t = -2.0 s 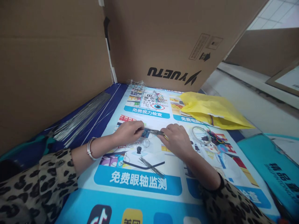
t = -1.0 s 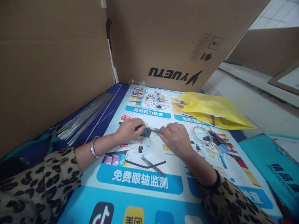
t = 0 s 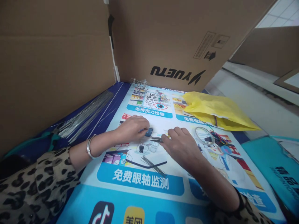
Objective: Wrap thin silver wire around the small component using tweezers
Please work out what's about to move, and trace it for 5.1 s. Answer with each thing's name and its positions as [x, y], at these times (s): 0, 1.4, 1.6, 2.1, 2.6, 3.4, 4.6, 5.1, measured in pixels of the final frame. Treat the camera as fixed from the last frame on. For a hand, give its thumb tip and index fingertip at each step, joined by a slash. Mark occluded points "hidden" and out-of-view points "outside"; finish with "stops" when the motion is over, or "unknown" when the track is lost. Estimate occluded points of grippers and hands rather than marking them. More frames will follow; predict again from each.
needle-nose pliers with yellow handles: [159, 140] [164, 136] [163, 138] [159, 137] stops

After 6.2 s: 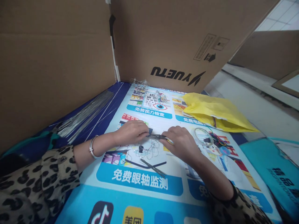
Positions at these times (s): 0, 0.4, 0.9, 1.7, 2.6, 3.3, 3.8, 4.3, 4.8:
right hand: [162, 139]/[163, 136] [159, 140]/[162, 138] [159, 141]/[163, 139] [160, 140]/[162, 140] [161, 142]/[163, 143] [164, 139]/[167, 138] [161, 141]/[164, 140] [160, 142]/[164, 141] [159, 143]/[164, 144]

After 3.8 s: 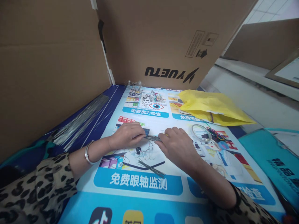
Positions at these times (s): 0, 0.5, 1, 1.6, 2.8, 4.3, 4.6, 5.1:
needle-nose pliers with yellow handles: [156, 138] [154, 138] [155, 139] [151, 133] [153, 136] [149, 139] [149, 138] [154, 134]
small silver wire frame component: [145, 147] [146, 148] [147, 149] [143, 142] [138, 145] [142, 146] [142, 147] [142, 144]
left hand: [144, 135]/[143, 137] [144, 135]/[143, 138] [144, 136]/[142, 139] [138, 131]/[138, 133] [138, 132]/[137, 135] [138, 134]/[135, 139] [138, 134]/[135, 139] [139, 132]/[135, 136]
right hand: [157, 141]/[161, 140] [156, 142]/[161, 140] [156, 143]/[161, 144] [153, 136]/[154, 136] [155, 139]/[156, 137] [154, 143]/[155, 138] [153, 143]/[156, 142] [155, 137]/[158, 136]

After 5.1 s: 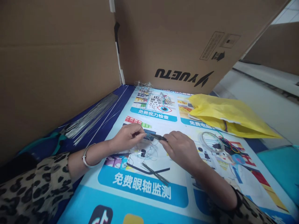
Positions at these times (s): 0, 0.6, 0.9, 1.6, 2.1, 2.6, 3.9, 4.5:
needle-nose pliers with yellow handles: [160, 138] [159, 139] [156, 140] [153, 139] [153, 139] [162, 144] [171, 137] [163, 142]
left hand: [145, 134]/[141, 138] [145, 134]/[140, 138] [144, 134]/[141, 138] [145, 134]/[142, 139] [145, 134]/[142, 138] [143, 129]/[141, 133] [146, 131]/[147, 133] [146, 134]/[149, 135]
right hand: [162, 141]/[165, 140] [161, 143]/[164, 141] [158, 143]/[162, 142] [158, 144]/[161, 143] [156, 143]/[160, 144] [165, 145]/[167, 146] [173, 140]/[175, 139] [166, 145]/[167, 143]

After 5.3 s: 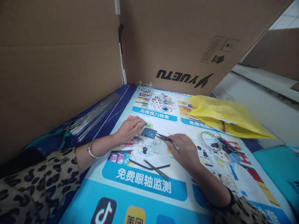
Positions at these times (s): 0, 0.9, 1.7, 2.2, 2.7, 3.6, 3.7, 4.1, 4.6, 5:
needle-nose pliers with yellow handles: [167, 139] [168, 136] [167, 138] [169, 137] [174, 135] [169, 132] [166, 133] [171, 142] [163, 147] [164, 147]
small silver wire frame component: [149, 141] hidden [141, 145] [140, 147] [152, 143] [156, 141] [155, 142] [155, 140] [155, 145] [155, 145]
right hand: [168, 143]/[168, 138] [169, 141]/[169, 137] [168, 142]/[169, 138] [170, 141]/[170, 138] [165, 141]/[165, 141] [160, 136]/[161, 139] [160, 137]/[160, 139] [169, 144]/[160, 150] [160, 153]/[154, 163] [161, 152]/[156, 163]

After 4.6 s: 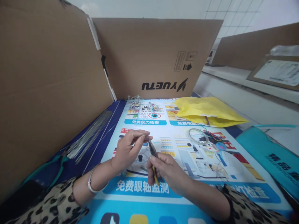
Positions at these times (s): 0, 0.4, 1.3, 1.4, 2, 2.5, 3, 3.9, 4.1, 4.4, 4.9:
right hand: [150, 156]/[148, 167] [150, 155]/[150, 166] [151, 154]/[152, 165] [151, 154]/[152, 165] [150, 157]/[156, 165] [153, 154]/[159, 160] [153, 154]/[157, 162] [150, 155]/[155, 164] stops

